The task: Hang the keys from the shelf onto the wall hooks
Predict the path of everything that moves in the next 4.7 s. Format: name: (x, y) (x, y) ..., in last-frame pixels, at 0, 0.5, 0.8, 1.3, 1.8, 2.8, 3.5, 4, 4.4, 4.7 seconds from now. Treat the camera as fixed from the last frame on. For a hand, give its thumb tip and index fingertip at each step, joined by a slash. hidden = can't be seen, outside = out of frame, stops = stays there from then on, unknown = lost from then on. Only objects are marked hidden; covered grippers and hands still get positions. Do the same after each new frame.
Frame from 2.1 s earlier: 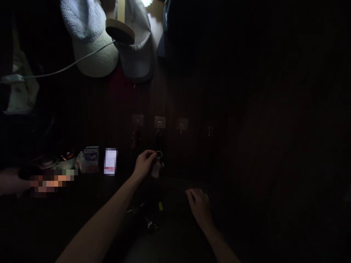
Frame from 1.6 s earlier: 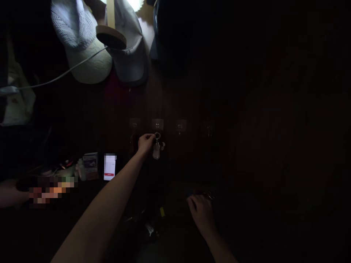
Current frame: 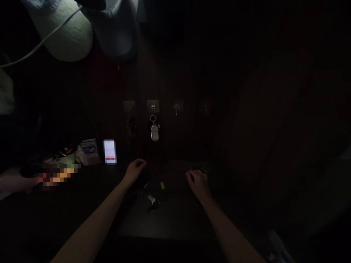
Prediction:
key with yellow tag: (163, 187) (163, 187) (163, 187) (163, 187) (163, 187) (181, 170) (179, 130) (174, 119) stops
left hand: (146, 163)/(146, 164) (150, 185)/(153, 182) (152, 180)/(157, 175) (153, 175)/(157, 173) (154, 174)/(156, 172) stops
right hand: (188, 173)/(186, 177) (188, 173)/(186, 178) (188, 174)/(186, 177) (187, 173)/(185, 177) (167, 191)/(166, 190) (186, 167)/(189, 169) (181, 123)/(181, 126) (177, 111)/(176, 114) (179, 117)/(177, 115) (178, 137)/(176, 135)

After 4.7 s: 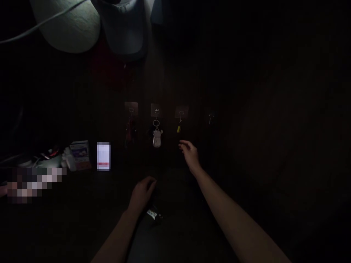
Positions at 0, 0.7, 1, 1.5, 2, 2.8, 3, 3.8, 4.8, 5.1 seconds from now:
small dark key: hidden (161, 184) (164, 182) (164, 181) (164, 181) (162, 181) (162, 179) (167, 179) (183, 122) (182, 123)
left hand: (155, 182)/(157, 183) (158, 182)/(159, 182) (161, 184)/(163, 179) (158, 181)/(160, 186) (157, 176)/(157, 191) (154, 175)/(154, 190) (154, 175)/(154, 188) (144, 173)/(147, 182) (140, 171)/(144, 181) (141, 171)/(144, 182)
right hand: (182, 145)/(179, 142) (163, 185)/(161, 185) (168, 178)/(166, 180) (168, 177)/(168, 180) (168, 177)/(167, 183) (166, 180)/(165, 179) (166, 179)/(166, 179) (172, 178)/(170, 179) (185, 121)/(183, 119) (185, 124)/(183, 122)

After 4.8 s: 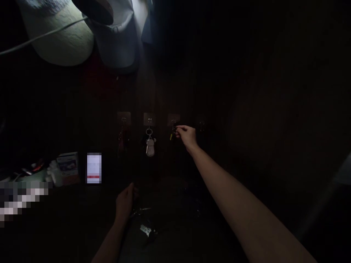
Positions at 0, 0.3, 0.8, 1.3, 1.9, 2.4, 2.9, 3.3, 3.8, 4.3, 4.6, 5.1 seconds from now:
small dark key: hidden hidden hidden hidden hidden hidden hidden (162, 200) (162, 196) (159, 193) (162, 194) (162, 196)
left hand: (133, 182)/(137, 193) (134, 182)/(137, 193) (134, 182)/(138, 193) (134, 182)/(138, 192) (135, 182)/(139, 192) (137, 184)/(140, 191) (152, 196)/(152, 190) (161, 208)/(157, 194) (156, 203)/(158, 195) (154, 198)/(158, 193) (157, 199)/(160, 195) (160, 202)/(160, 198)
right hand: (177, 129)/(175, 127) (177, 132)/(175, 129) (176, 135)/(176, 133) (176, 153)/(175, 151) (178, 184)/(174, 183) (176, 194)/(172, 192) (167, 192)/(165, 194) (163, 192)/(163, 194) (164, 190)/(164, 190) (164, 194)/(160, 189) (165, 190)/(164, 192) (164, 191)/(164, 194)

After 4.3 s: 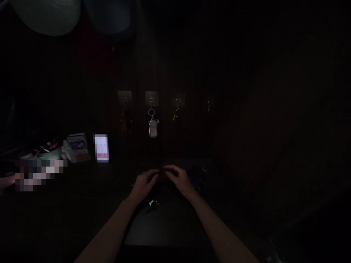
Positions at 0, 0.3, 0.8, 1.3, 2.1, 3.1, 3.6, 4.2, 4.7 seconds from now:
small dark key: (162, 172) (164, 172) (165, 174) (162, 175) (163, 174) (174, 161) (182, 124) (179, 112) (178, 118)
left hand: (157, 176)/(160, 172) (160, 177)/(162, 173) (162, 179)/(162, 176) (160, 178)/(161, 180) (157, 170)/(155, 181) (143, 164)/(146, 173) (145, 167)/(147, 174) stops
right hand: (166, 172)/(163, 168) (167, 169)/(166, 171) (167, 170)/(166, 172) (164, 175)/(162, 171) (167, 175)/(165, 172) (176, 159)/(175, 161) (185, 122)/(184, 123) (181, 109)/(180, 110) (181, 119)/(180, 117)

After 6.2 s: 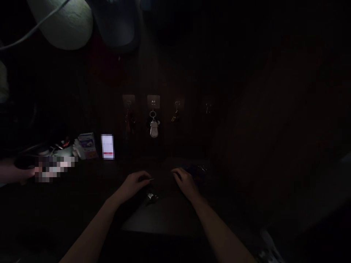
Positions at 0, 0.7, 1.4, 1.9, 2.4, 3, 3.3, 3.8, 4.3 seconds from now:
black-headed key: hidden (168, 175) (170, 170) (172, 169) (175, 169) (173, 169) (172, 169) (172, 169) (178, 167)
bunch of silver keys: (151, 197) hidden hidden hidden hidden (170, 175) (168, 174) (168, 174) (170, 171)
left hand: (150, 181)/(152, 179) (163, 182)/(168, 175) (168, 171)/(168, 167) (167, 167)/(166, 162) (171, 170)/(173, 165) (168, 166)/(169, 170) (168, 164)/(168, 171) (167, 165)/(168, 168) (170, 168)/(170, 166)
right hand: (175, 174)/(170, 173) (175, 173)/(170, 173) (172, 170)/(167, 169) (177, 166)/(176, 167) (179, 164)/(179, 165) (175, 166)/(175, 168) (173, 168)/(173, 171) (174, 168)/(174, 170) (180, 162)/(181, 164)

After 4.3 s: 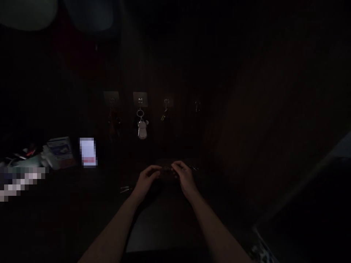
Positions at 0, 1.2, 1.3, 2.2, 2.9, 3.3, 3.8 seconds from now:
black-headed key: (169, 169) (170, 114) (170, 111) (168, 118) (166, 116) stops
bunch of silver keys: (162, 174) (151, 179) stops
left hand: (161, 172)/(162, 169) (143, 165)/(140, 161) (143, 165)/(140, 161) (141, 165)/(139, 161) (138, 165)/(135, 161) (134, 165)/(131, 161) (124, 164)/(123, 160)
right hand: (172, 164)/(172, 166) (173, 110)/(173, 111) (173, 107)/(172, 109) (173, 120)/(170, 119) (174, 162)/(171, 162) (171, 176)/(165, 176) (169, 181)/(162, 180)

